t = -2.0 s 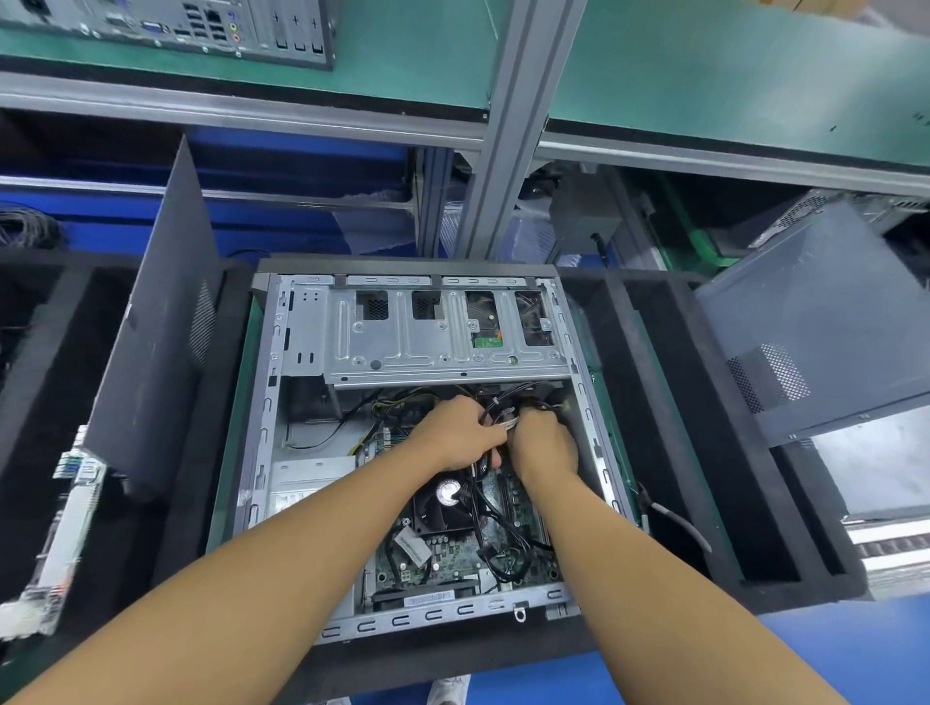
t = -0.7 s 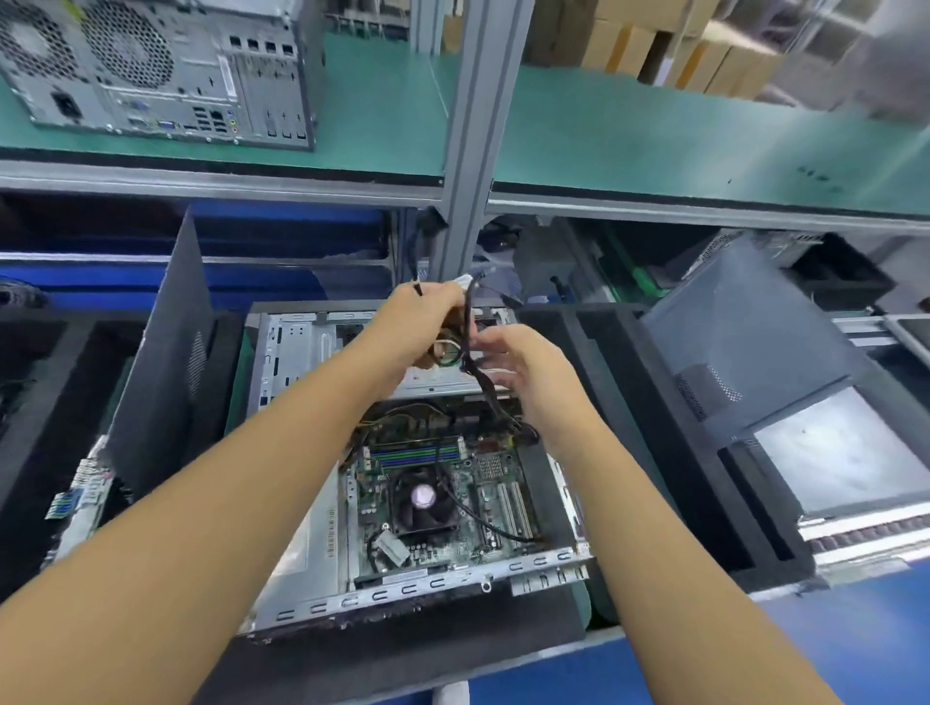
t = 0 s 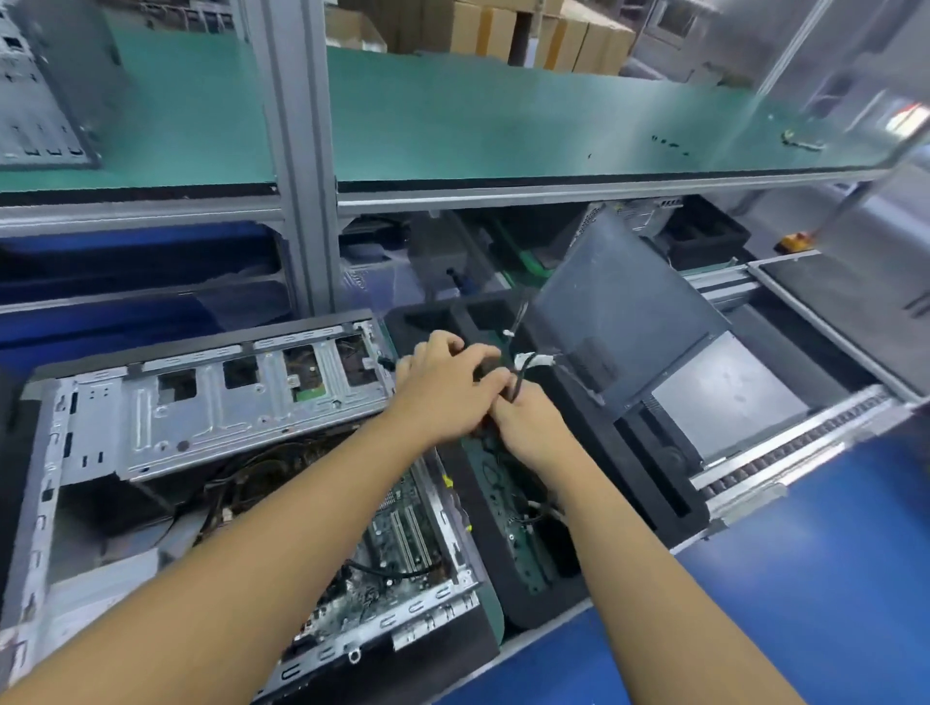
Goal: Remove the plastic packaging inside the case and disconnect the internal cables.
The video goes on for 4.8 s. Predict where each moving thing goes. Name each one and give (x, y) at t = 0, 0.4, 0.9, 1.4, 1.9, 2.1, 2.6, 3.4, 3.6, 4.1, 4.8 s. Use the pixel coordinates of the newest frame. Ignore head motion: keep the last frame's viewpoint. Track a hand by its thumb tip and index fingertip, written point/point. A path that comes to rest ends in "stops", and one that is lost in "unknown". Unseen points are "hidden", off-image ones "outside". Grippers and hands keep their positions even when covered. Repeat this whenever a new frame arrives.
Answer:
bundle of black cables: (511, 371) (609, 366) (547, 420) (552, 451) stops
black cable with orange connector: (371, 570) (371, 570) (371, 570) (371, 570) (371, 570) (334, 531) (358, 532) (327, 541) stops
left hand: (499, 364)/(494, 355) (505, 399)/(518, 392) (517, 428)/(522, 433) (448, 383)/(462, 393) (288, 499)/(320, 493) (297, 522)/(313, 519) (310, 505)/(328, 501) (270, 480)/(272, 488) (267, 484)/(270, 492) (265, 507)/(282, 494) (263, 510)/(280, 494)
right hand: (487, 397)/(487, 414) (593, 381)/(591, 391) (566, 443)/(580, 421) (484, 401)/(468, 404) (311, 559)/(351, 542) (344, 553)/(365, 559) (363, 501)/(358, 491) (333, 459)/(351, 480) (337, 458)/(351, 482) (334, 456)/(349, 474) (349, 454)/(341, 467)

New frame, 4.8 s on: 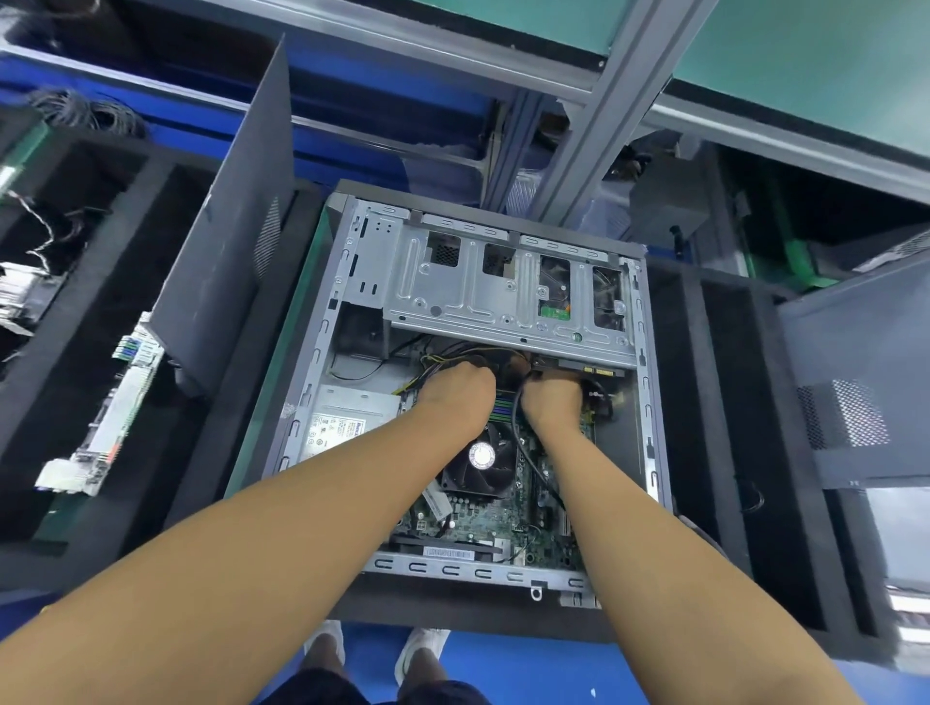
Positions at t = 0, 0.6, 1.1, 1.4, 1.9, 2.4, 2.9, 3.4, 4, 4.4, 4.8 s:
yellow and black power cable bundle: (458, 356) (464, 360) (474, 360) (479, 360) (488, 358) (501, 364) (499, 364) (502, 364) (508, 368) (495, 370) (490, 399)
black cable with orange connector: (529, 462) (529, 462) (529, 462) (529, 462) (529, 462) (529, 462) (529, 462) (529, 462) (529, 462) (529, 462) (535, 483)
left hand: (459, 398)/(473, 390) (481, 400)/(484, 387) (472, 392)/(476, 397) (473, 399)/(466, 391) (475, 380)/(475, 397) (482, 378)/(476, 382) (467, 370)/(473, 363) (474, 370)/(482, 363) (487, 374)/(484, 384) (463, 355)/(438, 361) (500, 407)/(456, 388)
right hand: (542, 384)/(525, 391) (547, 371)/(535, 407) (538, 386)/(539, 420) (538, 388)/(533, 409) (531, 389)/(525, 412) (527, 389)/(521, 410) (526, 387)/(515, 397) (534, 391)/(527, 406) (534, 391)/(530, 415) (501, 398)/(511, 392) (516, 441)/(482, 398)

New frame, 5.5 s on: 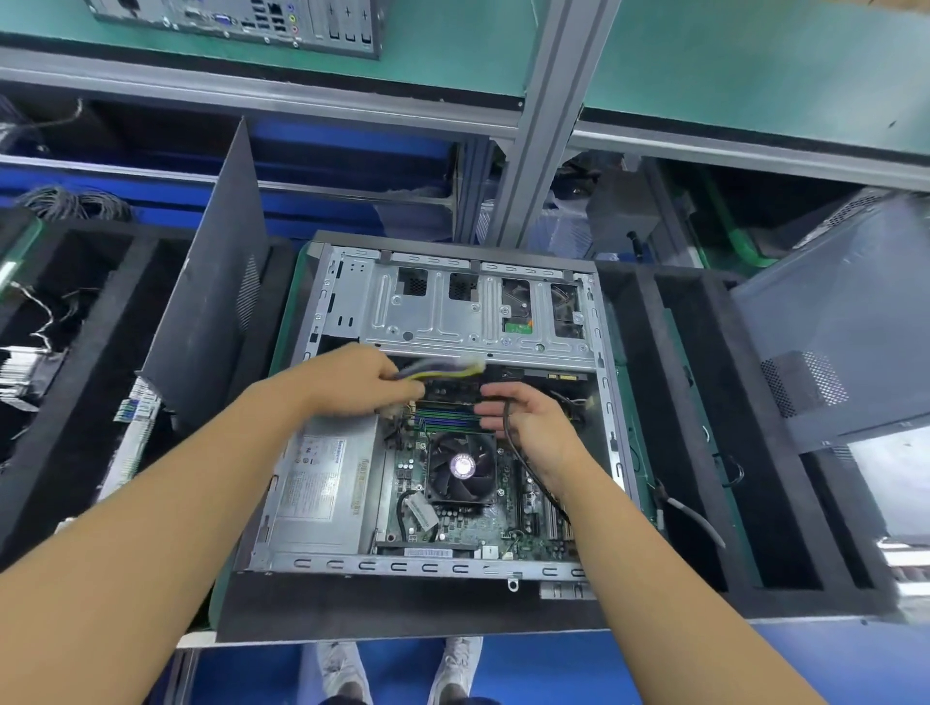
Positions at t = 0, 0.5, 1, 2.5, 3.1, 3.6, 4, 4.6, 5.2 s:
yellow and black power cable bundle: (429, 371) (394, 404) (390, 371) (396, 393) (434, 392) stops
black cable with orange connector: (523, 462) (499, 480) (470, 413) (478, 432) stops
left hand: (422, 388)/(393, 412) (347, 393)/(347, 407) (366, 384)/(368, 375) (378, 404)/(363, 395) (411, 410)/(410, 414) (408, 475)/(408, 475) (414, 497)/(406, 471) (409, 483)/(413, 459) (397, 482)/(404, 480)
right hand: (510, 429)/(481, 398) (511, 411)/(489, 394) (476, 409)/(481, 402) (415, 411)/(428, 423) (444, 517)/(442, 525) (443, 510)/(443, 514) (433, 524)/(433, 522) (434, 509)/(436, 511) (443, 514)/(435, 526)

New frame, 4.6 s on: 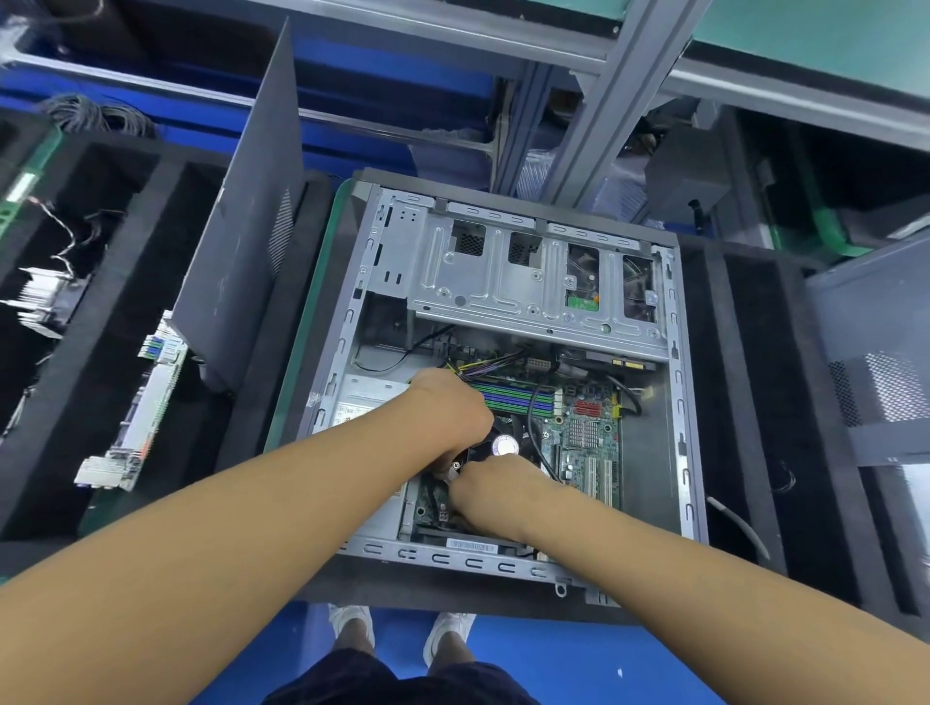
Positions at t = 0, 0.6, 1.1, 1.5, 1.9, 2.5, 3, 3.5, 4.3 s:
black cable with orange connector: (532, 429) (532, 429) (532, 429) (532, 429) (610, 521) (528, 443) (527, 443) (506, 501) (484, 388)
left hand: (446, 459)/(452, 434) (435, 458)/(442, 456) (463, 413)/(468, 435) (591, 383)/(610, 400) (611, 490)/(608, 492) (622, 510)/(614, 502) (623, 544)/(614, 542) (586, 445)/(557, 448) (625, 409)/(627, 403)
right hand: (471, 489)/(471, 490) (484, 499)/(474, 510) (481, 470)/(451, 473) (596, 425)/(583, 438) (654, 493)/(641, 512) (646, 425)/(633, 435) (648, 418)/(632, 423) (719, 427)/(711, 383) (709, 419)/(689, 384)

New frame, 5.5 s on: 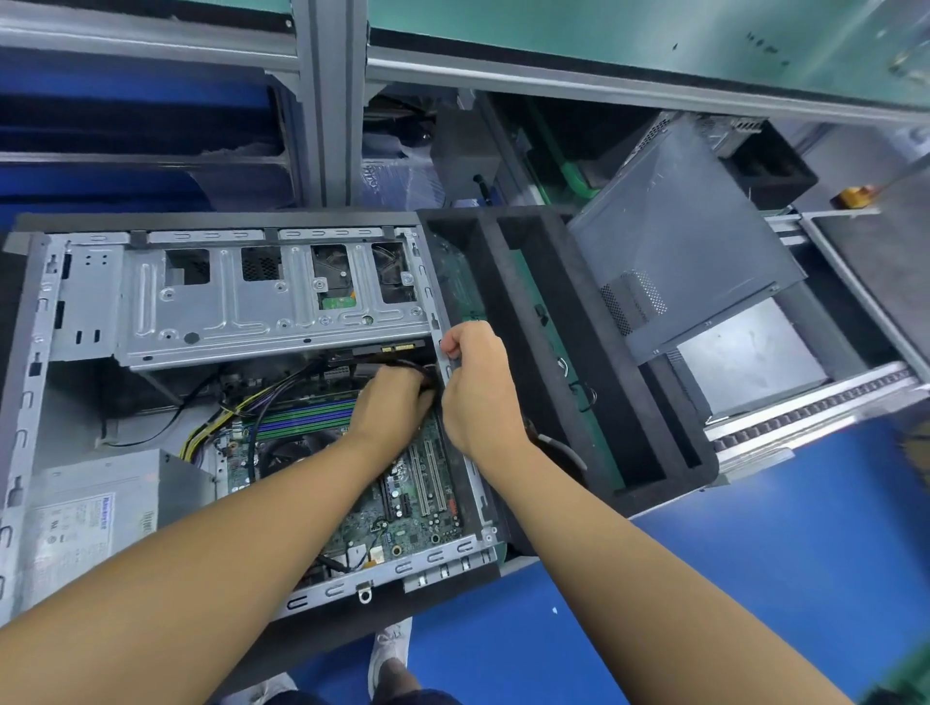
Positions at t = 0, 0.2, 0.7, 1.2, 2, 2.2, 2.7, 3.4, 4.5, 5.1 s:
black cable with orange connector: (269, 414) (264, 417) (300, 540) (312, 548) stops
left hand: (423, 393)/(418, 408) (427, 399)/(425, 403) (363, 406)/(339, 458) (298, 412)/(304, 364) (397, 380)/(399, 383) (406, 368)/(395, 364) (397, 363)/(400, 370) (396, 369)/(398, 386) (383, 345)/(380, 372) (349, 407)/(323, 417)
right hand: (475, 386)/(447, 352) (475, 384)/(446, 353) (469, 381)/(447, 356) (467, 371)/(444, 353) (474, 380)/(446, 354) (475, 382)/(445, 356) (474, 379)/(444, 355) (473, 379)/(445, 356) (473, 377)/(445, 353) (395, 479)/(384, 483)

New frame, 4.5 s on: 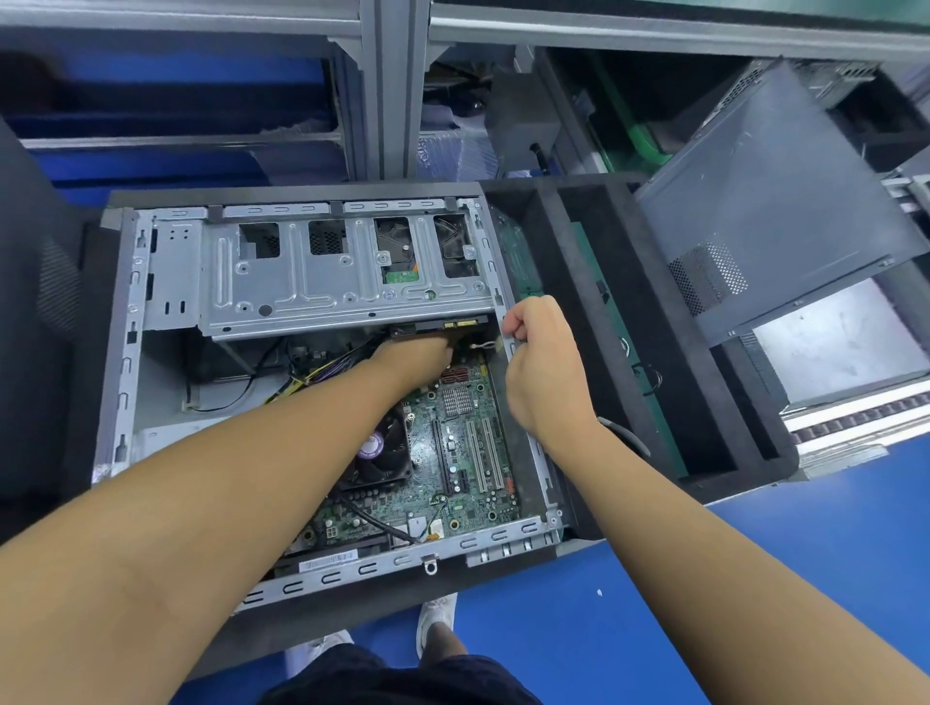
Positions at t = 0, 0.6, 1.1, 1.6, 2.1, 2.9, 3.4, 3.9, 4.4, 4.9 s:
yellow and black power cable bundle: (308, 376) (308, 376) (308, 376) (308, 376) (308, 376) (328, 362) (326, 360) (307, 376) (317, 376) (321, 372)
black cable with orange connector: (375, 520) (375, 520) (375, 520) (375, 520) (375, 520) (342, 514) (295, 485) (304, 431) (299, 411) (300, 411)
left hand: (442, 321)/(438, 349) (410, 383)/(384, 392) (388, 472)/(375, 405) (372, 502)/(364, 419) (371, 497)/(388, 397) (311, 453)/(309, 459) (264, 416)/(303, 377) (258, 393)/(288, 372) (256, 408)/(271, 405) (284, 419)/(280, 405)
right hand: (538, 357)/(510, 330) (456, 456)/(444, 459) (433, 504)/(453, 486) (429, 503)/(441, 504) (413, 466)/(429, 487) (442, 509)/(462, 522) (414, 418)/(438, 445) (338, 389)/(320, 382) (362, 393)/(328, 381) (357, 390)/(325, 374)

